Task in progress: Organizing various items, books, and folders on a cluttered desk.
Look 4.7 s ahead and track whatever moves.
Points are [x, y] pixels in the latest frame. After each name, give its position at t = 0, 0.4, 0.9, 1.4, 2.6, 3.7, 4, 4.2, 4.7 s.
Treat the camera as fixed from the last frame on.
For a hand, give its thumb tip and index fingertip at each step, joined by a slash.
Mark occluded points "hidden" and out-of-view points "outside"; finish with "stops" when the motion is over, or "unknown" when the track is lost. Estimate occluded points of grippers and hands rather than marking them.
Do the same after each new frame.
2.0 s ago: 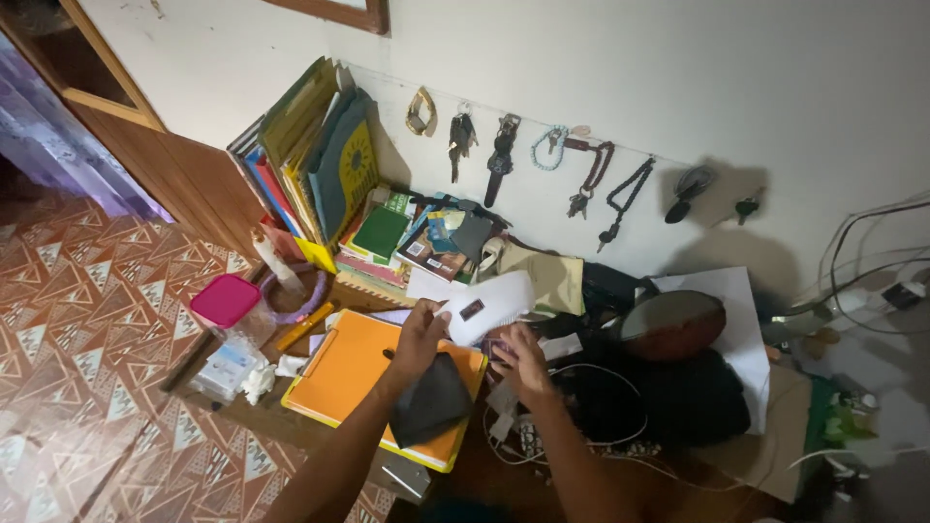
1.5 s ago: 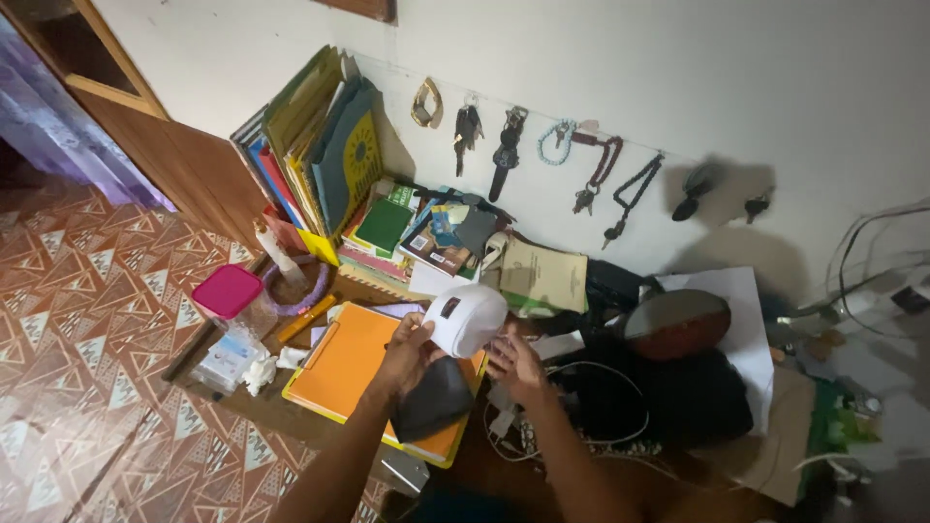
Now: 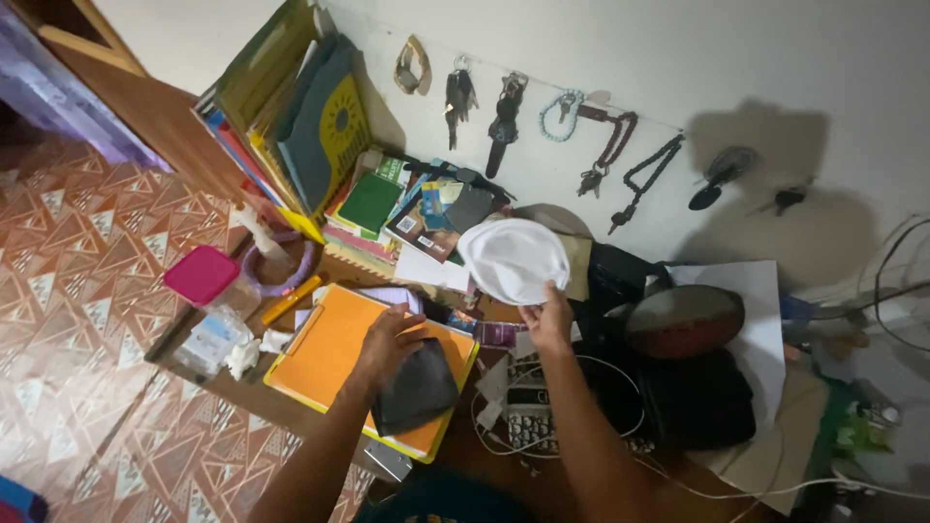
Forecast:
white cap: [516, 261] [535, 243] [527, 246] stops
dark gray pouch: [416, 388] [416, 388] [416, 388] [419, 386] [440, 336] [384, 342] [381, 342] [376, 339] [354, 333]
orange and yellow clipboard: [366, 368] [366, 368] [366, 368] [366, 368] [366, 368] [377, 372] [378, 370] [379, 369] [388, 361]
left hand: [397, 309]/[409, 307] [406, 318]/[413, 312] [408, 328]/[401, 318] [411, 382]/[385, 348] [408, 322]/[414, 313] [359, 341]/[368, 335] [358, 341]/[367, 333] [351, 338]/[361, 332] [330, 332]/[339, 321]
right hand: [551, 282]/[547, 279] [561, 281]/[555, 279] [554, 287]/[551, 288] [455, 355]/[467, 342] [461, 324]/[458, 319] [469, 345]/[461, 343] [463, 354]/[461, 346] [458, 361]/[453, 342] [454, 355]/[445, 348]

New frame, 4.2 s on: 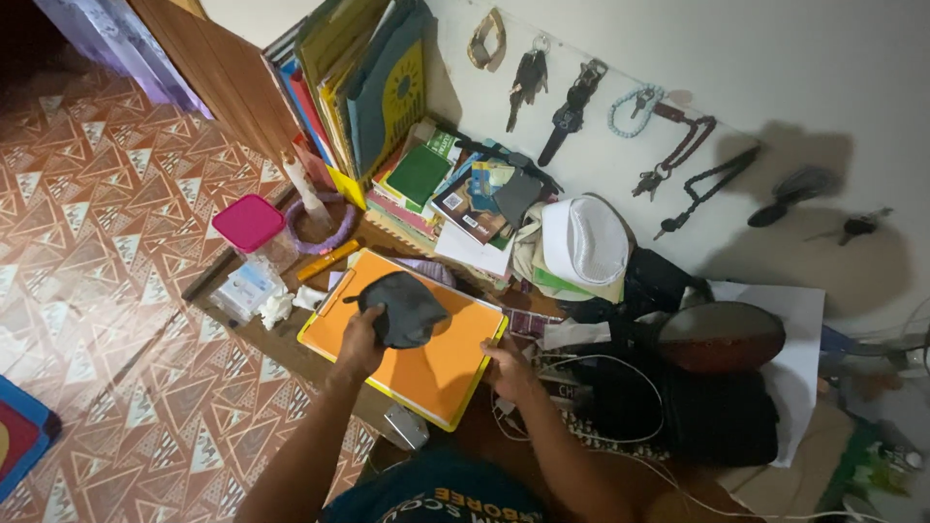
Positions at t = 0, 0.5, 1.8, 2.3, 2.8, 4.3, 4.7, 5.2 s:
dark gray pouch: [403, 309] [383, 299] [425, 303] [446, 313] [487, 345] [508, 386] [495, 388] [449, 390]
orange and yellow clipboard: [404, 340] [414, 332] [527, 328] [584, 314] [622, 323] [607, 321] [601, 327] [601, 327]
left hand: [379, 305]/[389, 301] [360, 295]/[369, 286] [379, 289]/[400, 276] [400, 297]/[422, 288] [447, 336]/[459, 330] [478, 392]/[467, 353] [476, 400]/[468, 370] [470, 399]/[471, 375]
right hand: [482, 343]/[480, 324] [480, 337]/[471, 329] [595, 370]/[588, 348] [640, 387]/[639, 363] [653, 403]/[649, 378] [621, 415]/[618, 423] [568, 416]/[565, 420] [509, 383]/[511, 382]

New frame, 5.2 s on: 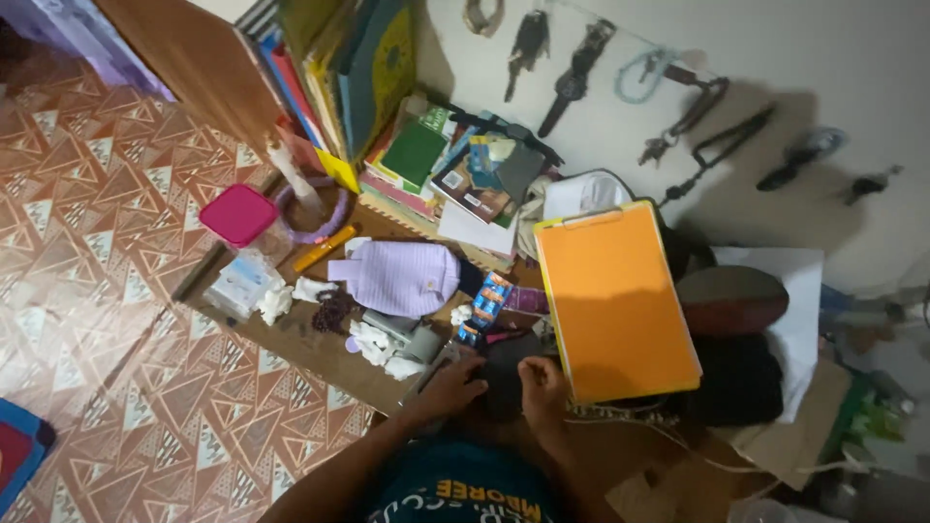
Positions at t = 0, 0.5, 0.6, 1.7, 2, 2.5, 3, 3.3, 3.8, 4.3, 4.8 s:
left hand: [484, 385]/[482, 360] [414, 373]/[409, 347] [403, 362]/[399, 343] [375, 301]/[373, 300] [374, 301]/[370, 302] [361, 293]/[350, 285] [355, 289]/[350, 272] [361, 288]/[362, 276] [272, 253]/[212, 239] [278, 250]/[207, 209] [259, 236]/[187, 214]
right hand: [522, 366]/[523, 365] [482, 333]/[487, 329] [476, 332]/[480, 328] [451, 285]/[464, 276] [450, 287]/[459, 283] [444, 283]/[451, 276] [444, 290]/[447, 280] [447, 283]/[447, 275] [460, 281]/[459, 276] [459, 287]/[461, 286] [455, 288]/[458, 281]

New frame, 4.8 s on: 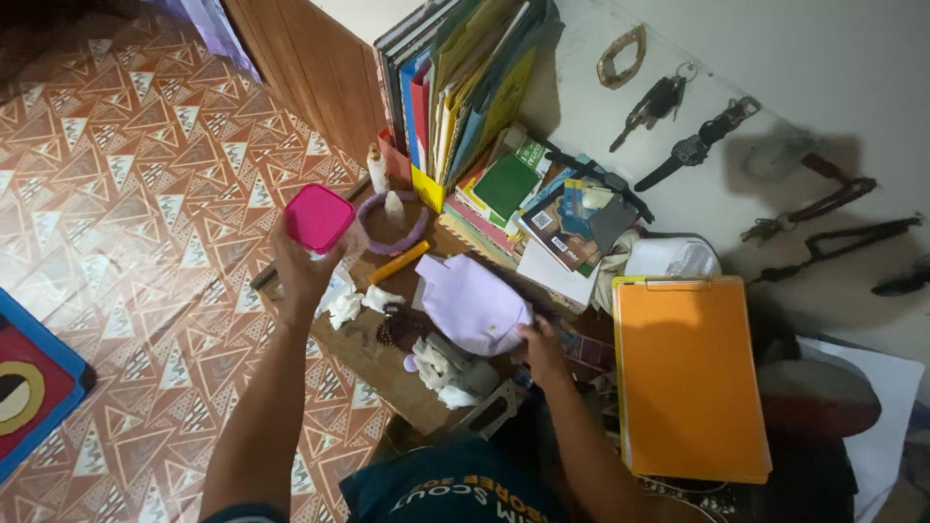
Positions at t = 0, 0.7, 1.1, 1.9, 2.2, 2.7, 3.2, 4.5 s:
lavender pouch: [475, 305] [610, 359] [615, 375] [642, 387] stops
clear container with pink lid: [321, 221] [480, 294] [538, 335] [577, 367] [577, 358] stops
left hand: [344, 242]/[284, 210] [476, 334]/[452, 267] [532, 373]/[519, 302] [560, 405]/[550, 331] [511, 382]/[502, 328] [397, 246]/[382, 223] [442, 189]/[439, 180] [481, 194]/[474, 185]
right hand: [516, 327]/[518, 318] [665, 391]/[662, 379] [665, 409]/[678, 396] [686, 407]/[724, 403] [650, 377]/[683, 363] [519, 329]/[524, 317] [498, 270]/[504, 257] [517, 269]/[517, 263]

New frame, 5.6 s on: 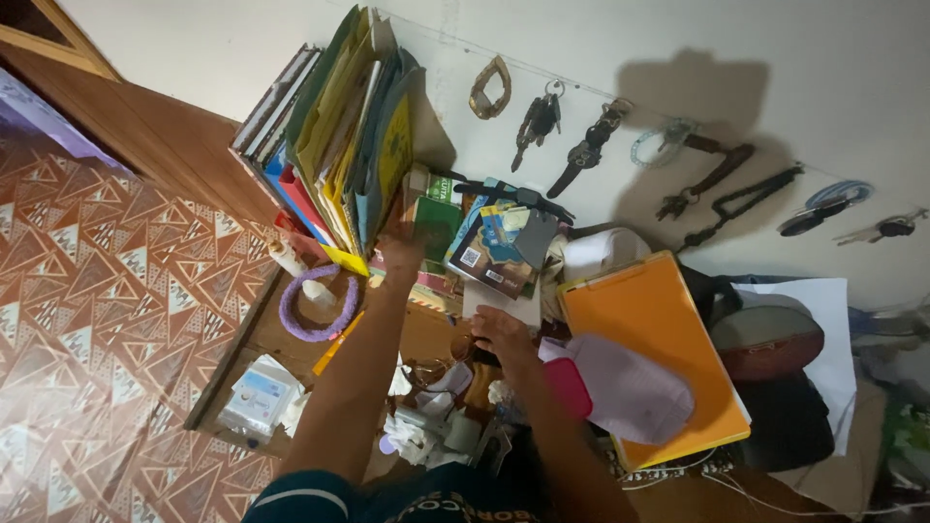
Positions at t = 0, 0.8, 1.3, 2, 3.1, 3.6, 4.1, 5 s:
stack of booklets with green cover on top: [433, 224] [418, 224] [458, 283] [609, 311] [535, 245] [529, 245] [525, 241] [526, 237]
left hand: [430, 224]/[402, 194] [410, 243]/[389, 235] [445, 298]/[435, 280] [466, 262]/[463, 262] [496, 211]/[482, 220] [510, 225]/[490, 244] [511, 217]/[487, 240] [512, 225]/[499, 219]
right hand: [477, 321]/[477, 311] [481, 314]/[477, 305] [490, 303]/[495, 291] [618, 320]/[612, 303] [543, 249]/[547, 243] [537, 246]/[544, 245] [529, 241]/[539, 240] [528, 242]/[530, 239]

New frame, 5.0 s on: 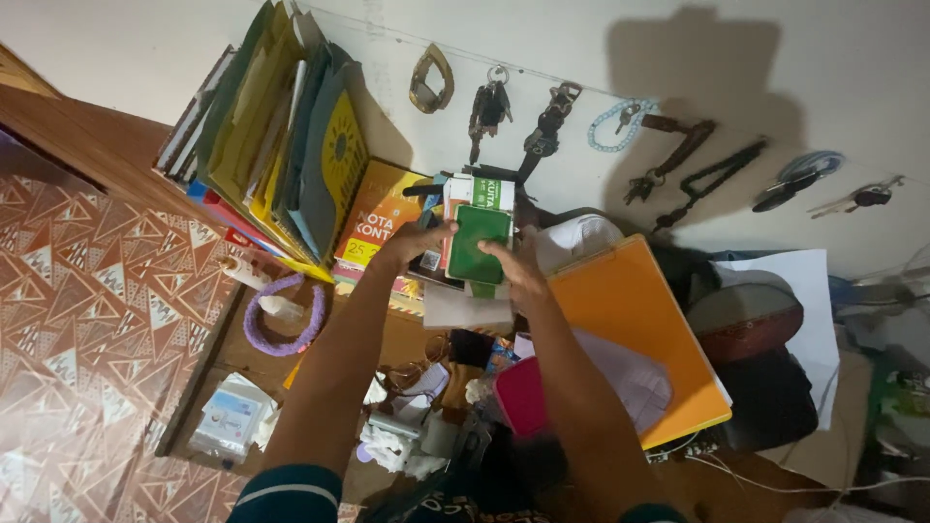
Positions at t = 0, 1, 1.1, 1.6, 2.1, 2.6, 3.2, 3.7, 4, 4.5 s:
stack of booklets with green cover on top: [480, 240] [485, 254] [494, 256] [622, 315] [724, 462] outside outside outside outside outside
stack of books and cards with dark cover: [448, 247] [448, 266] [455, 272] [600, 347] [735, 483] outside outside outside [733, 511] [752, 512]
left hand: [457, 231]/[451, 222] [457, 244]/[441, 251] [465, 242]/[433, 242] [591, 299]/[563, 264] [706, 438]/[673, 393] outside/[674, 486] [683, 522]/[670, 491] [693, 514]/[701, 470] [696, 489]/[701, 457] [703, 516]/[707, 487]
right hand: [481, 245]/[486, 240] [490, 258]/[486, 239] [497, 263]/[492, 238] [628, 329]/[633, 284] [725, 470]/[732, 434] outside outside outside outside [682, 511]/[713, 509]

